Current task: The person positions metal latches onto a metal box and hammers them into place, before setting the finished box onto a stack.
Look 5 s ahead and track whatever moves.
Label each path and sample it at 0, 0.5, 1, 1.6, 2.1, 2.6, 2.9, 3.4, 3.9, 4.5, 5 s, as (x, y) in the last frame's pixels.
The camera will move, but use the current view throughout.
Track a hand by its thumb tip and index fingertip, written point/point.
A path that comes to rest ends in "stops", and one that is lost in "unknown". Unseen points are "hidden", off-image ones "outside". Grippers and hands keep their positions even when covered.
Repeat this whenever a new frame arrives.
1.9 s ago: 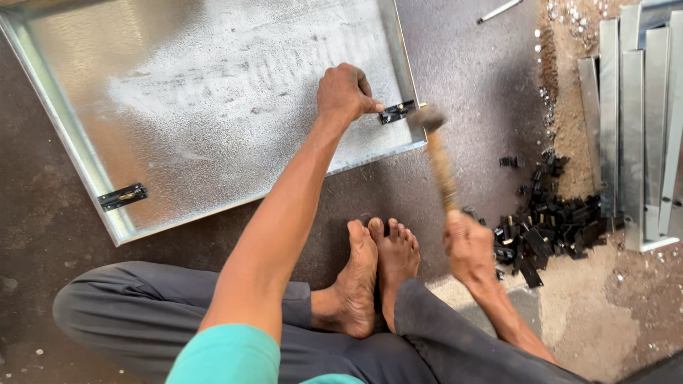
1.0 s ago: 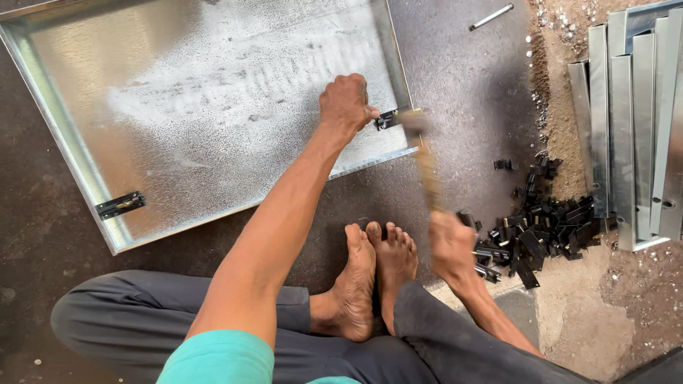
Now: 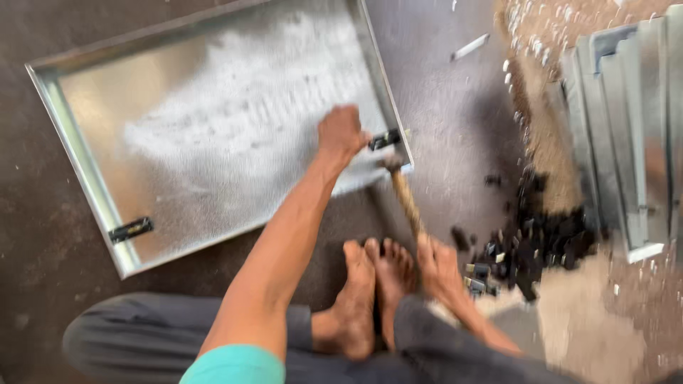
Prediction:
wooden-handled hammer: (407, 201) (436, 128) (433, 192) stops
shallow metal box: (222, 133) (222, 133) (198, 205) outside outside outside hidden hidden hidden hidden hidden
shallow metal box: hidden hidden hidden hidden hidden hidden hidden outside (565, 158) (184, 139) (221, 154)
black metal latch: (384, 140) (378, 124) (378, 124) (378, 124) (378, 124) hidden hidden hidden hidden hidden hidden
left hand: (365, 133)/(353, 128) (369, 118)/(350, 109) (204, 249)/(219, 250) outside outside outside outside/(1, 242) (397, 190)/(398, 180) (454, 184)/(401, 122) (19, 224)/outside (303, 271)/(287, 263)
right hand: (425, 238)/(426, 250) (443, 161)/(459, 142) (349, 241)/(343, 233) outside outside outside (148, 167)/(178, 167) (643, 166)/(672, 148) (566, 255)/(582, 214) (307, 261)/(309, 231) (500, 279)/(561, 271)

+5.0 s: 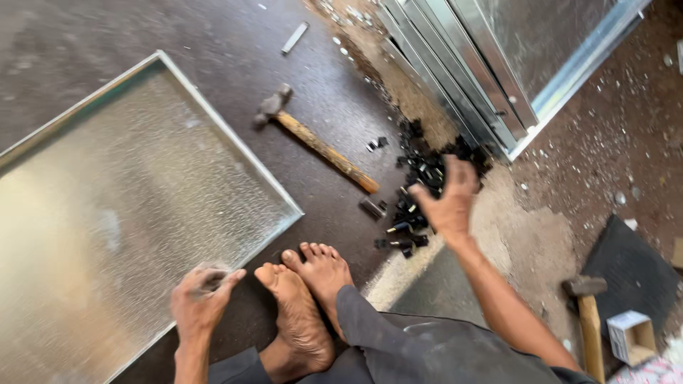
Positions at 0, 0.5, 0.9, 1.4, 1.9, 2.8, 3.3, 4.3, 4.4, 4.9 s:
black metal latch: hidden hidden hidden (437, 194) (338, 222) (195, 277) (189, 208) (191, 116) (190, 113) (196, 114)
shiny flat metal latch: hidden (368, 147) (341, 149) stops
left hand: (239, 271)/(225, 272) (248, 263)/(237, 271) (246, 265)/(237, 271) (246, 264)/(235, 269) (350, 230)/(342, 198) (199, 289)/(181, 276) (186, 224)/(181, 214) (195, 131)/(187, 124) (193, 130)/(184, 122) (200, 128)/(191, 122)
right hand: (413, 188)/(452, 153) (429, 151)/(443, 146) (427, 168)/(450, 152) (427, 193)/(429, 186) (356, 208)/(351, 198) (378, 98)/(389, 108) (378, 88)/(384, 92) (207, 126)/(220, 121) (206, 124)/(215, 117) (252, 130)/(253, 111)

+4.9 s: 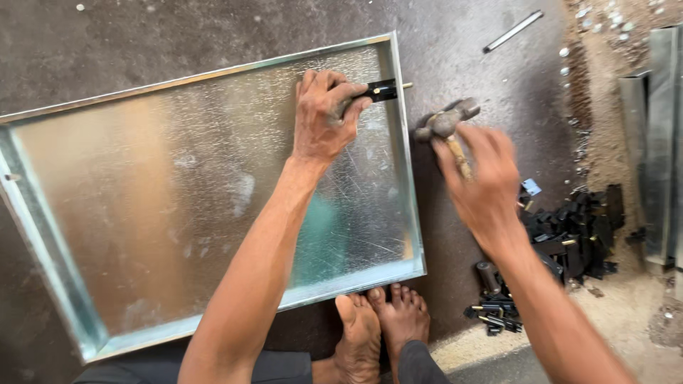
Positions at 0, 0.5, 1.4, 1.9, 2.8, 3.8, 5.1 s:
wooden-handled hammer: (461, 160) (487, 166) (429, 126) (530, 185) (486, 183) (524, 168) (539, 161)
thin steel punch: (512, 32) (512, 32) (512, 32) (529, 26) (386, 54) (396, 49) (506, 246)
short steel cylinder: (488, 277) (488, 277) (488, 277) (488, 277) (488, 277) (488, 277) (391, 47)
left hand: (372, 102)/(364, 88) (381, 112)/(363, 94) (360, 98)/(360, 100) (521, 50)/(524, 17) (387, 64)/(390, 46) (398, 58)/(399, 40) (389, 62)/(389, 33)
right hand: (441, 151)/(459, 127) (502, 240)/(501, 228) (439, 179)/(447, 190) (517, 246)/(502, 266) (492, 243)/(479, 259) (532, 223)/(526, 238) (529, 229)/(515, 236)

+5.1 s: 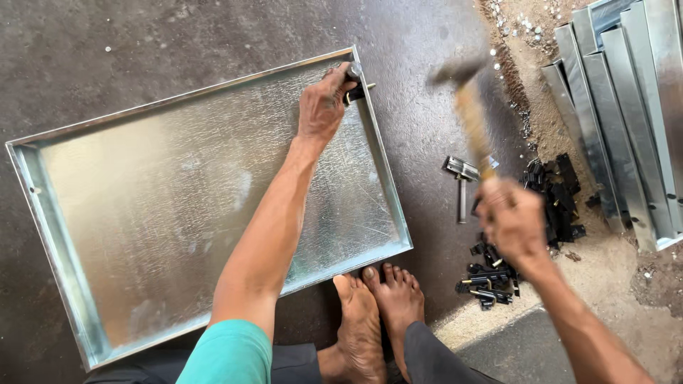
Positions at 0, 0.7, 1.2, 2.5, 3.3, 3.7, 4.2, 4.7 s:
wooden-handled hammer: (474, 126) (616, 103) (466, 169) (461, 207) (461, 207) (459, 203) (414, 157) (371, 146)
shallow metal box: (219, 205) (219, 205) (219, 205) (234, 198) (207, 223) (228, 206) stops
short steel cylinder: (353, 73) (357, 69) (398, 118) (516, 143) stops
left hand: (353, 81)/(350, 60) (353, 80)/(351, 64) (371, 103)/(367, 82) (329, 291)/(310, 282) (312, 293)/(286, 305) (323, 276)/(308, 280) (321, 82)/(294, 47) (347, 96)/(321, 49)
right hand: (486, 188)/(479, 199) (567, 140)/(513, 147) (481, 200)/(495, 205) (451, 229)/(453, 223) (414, 158)/(421, 141) (462, 217)/(486, 201) (447, 204)/(448, 198) (413, 191)/(421, 214)

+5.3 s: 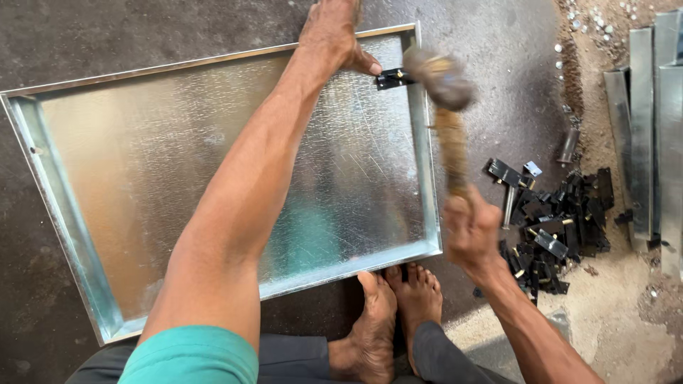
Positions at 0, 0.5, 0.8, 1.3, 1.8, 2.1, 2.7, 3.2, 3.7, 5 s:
wooden-handled hammer: (452, 149) (444, 145) (653, 160) (512, 140) (478, 188) stops
shallow metal box: (235, 179) (235, 179) (235, 179) (235, 179) (235, 179) (260, 193) (269, 163) (212, 181) (194, 195) (194, 195)
black metal latch: hidden hidden hidden hidden hidden hidden hidden hidden (506, 171) (302, 188)
left hand: (380, 74)/outside (379, 79)/(354, 5) (379, 77)/(353, 6) (386, 64)/(367, 37) (354, 204)/(338, 203) (374, 261)/(348, 252) outside (285, 277)/(284, 265) (330, 236)/(303, 239) (295, 201)/(296, 195)
right hand: (458, 200)/(448, 208) (446, 195)/(442, 197) (567, 175)/(525, 181) (511, 201)/(497, 221) (502, 234)/(512, 224) (464, 223)/(472, 209) (577, 303)/(544, 260) (316, 244)/(312, 233) (497, 178)/(507, 160) (532, 160)/(542, 145)

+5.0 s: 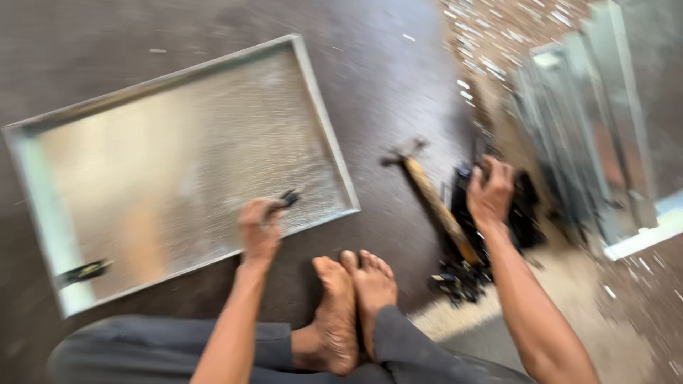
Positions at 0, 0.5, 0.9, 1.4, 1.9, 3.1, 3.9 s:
wooden-handled hammer: (435, 208) (435, 208) (435, 208) (435, 208) (435, 208) (389, 195) (400, 185)
black metal latch: (286, 199) (278, 192) (300, 182) (319, 173) (325, 173) (337, 170) (338, 168)
left hand: (280, 211)/(280, 205) (278, 202)/(270, 197) (291, 192)/(290, 185) (314, 184)/(309, 169) (319, 183)/(314, 172) (330, 176)/(324, 174) (329, 176)/(325, 173)
right hand: (480, 174)/(485, 160) (502, 166)/(501, 154) (517, 159)/(513, 161) (354, 165)/(348, 160) (334, 182)/(342, 182) (398, 227)/(398, 238) (404, 221)/(406, 242)

